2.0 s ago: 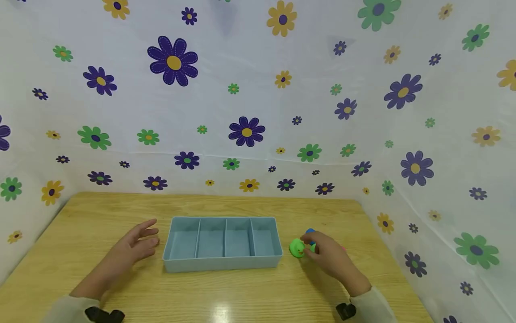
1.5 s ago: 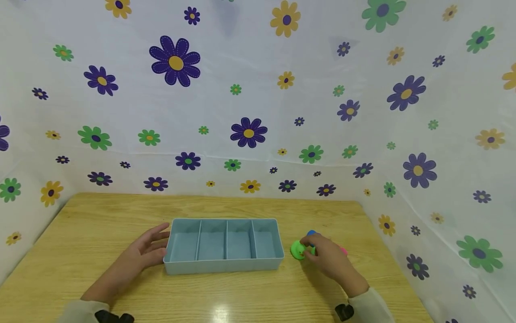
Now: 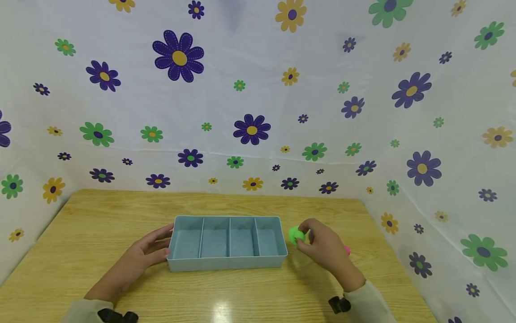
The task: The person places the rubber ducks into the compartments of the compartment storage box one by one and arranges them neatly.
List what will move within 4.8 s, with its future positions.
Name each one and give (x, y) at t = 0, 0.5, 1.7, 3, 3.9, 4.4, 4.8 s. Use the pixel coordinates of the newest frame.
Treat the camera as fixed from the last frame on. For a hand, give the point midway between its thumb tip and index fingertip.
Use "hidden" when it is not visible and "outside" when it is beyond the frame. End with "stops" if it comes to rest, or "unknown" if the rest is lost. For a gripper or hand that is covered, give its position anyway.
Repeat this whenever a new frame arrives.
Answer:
green rubber duck: (297, 235) (279, 226) (227, 223) (189, 239) (187, 246) stops
right hand: (298, 236) (283, 227) (233, 223) (191, 237) (190, 243) (190, 242) (202, 236)

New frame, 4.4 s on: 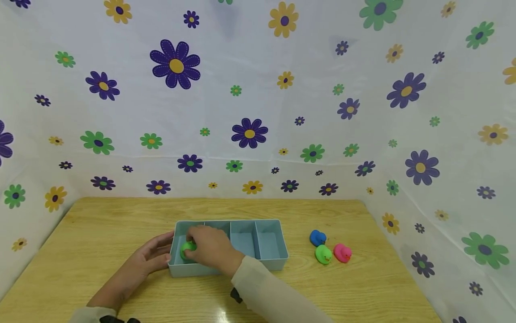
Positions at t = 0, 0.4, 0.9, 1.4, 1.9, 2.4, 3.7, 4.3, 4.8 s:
blue rubber duck: (318, 238) (318, 238) (318, 238) (318, 238) (318, 238) (318, 238) (317, 237) (314, 233) (306, 224)
right hand: (190, 246) (202, 239) (251, 229) (293, 222) (314, 225) (322, 232) (319, 236) (316, 232) (308, 225)

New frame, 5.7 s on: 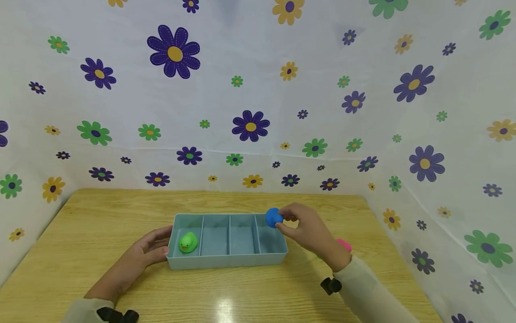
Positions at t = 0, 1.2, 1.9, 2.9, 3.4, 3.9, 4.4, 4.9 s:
blue rubber duck: (274, 217) (217, 231) (211, 240) stops
right hand: (278, 220) (222, 232) (215, 237) (216, 238) (219, 233) (249, 224) (296, 226) (322, 238)

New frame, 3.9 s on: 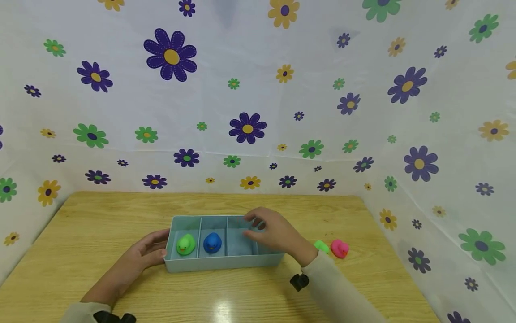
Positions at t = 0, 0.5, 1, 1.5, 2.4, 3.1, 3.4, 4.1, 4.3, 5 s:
green rubber duck: (322, 248) (322, 248) (322, 248) (319, 251) (318, 251) (318, 251) (317, 251) (307, 240) (302, 238) (284, 229)
right hand: (246, 225) (293, 227) (320, 238) (319, 246) (318, 246) (316, 246) (316, 246) (306, 237) (302, 237) (284, 229)

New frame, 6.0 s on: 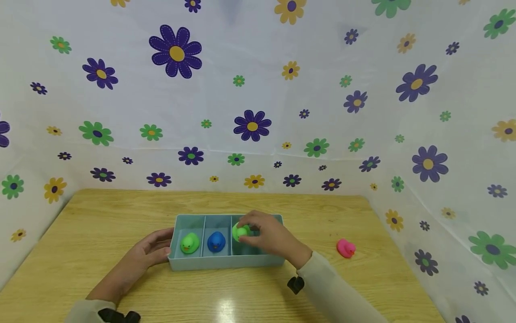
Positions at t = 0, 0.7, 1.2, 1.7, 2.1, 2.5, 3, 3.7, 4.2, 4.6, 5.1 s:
right hand: (240, 234) (239, 236) (239, 234) (242, 234) (275, 223) (316, 222) (342, 231) (340, 244) stops

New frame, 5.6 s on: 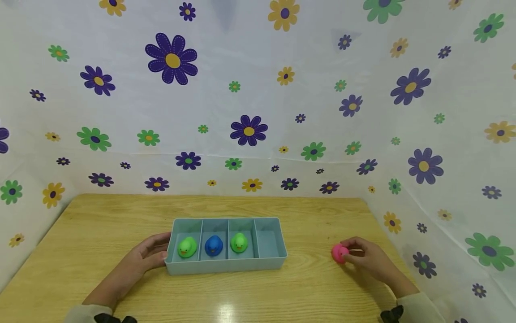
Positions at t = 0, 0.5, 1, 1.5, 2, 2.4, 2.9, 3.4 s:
pink rubber duck: (339, 253) (328, 243) (311, 238) (297, 233) (285, 228) (274, 231) (269, 237) (267, 240)
right hand: (339, 249) (327, 240) (311, 236) (297, 232) (286, 227) (275, 231) (269, 237) (267, 239)

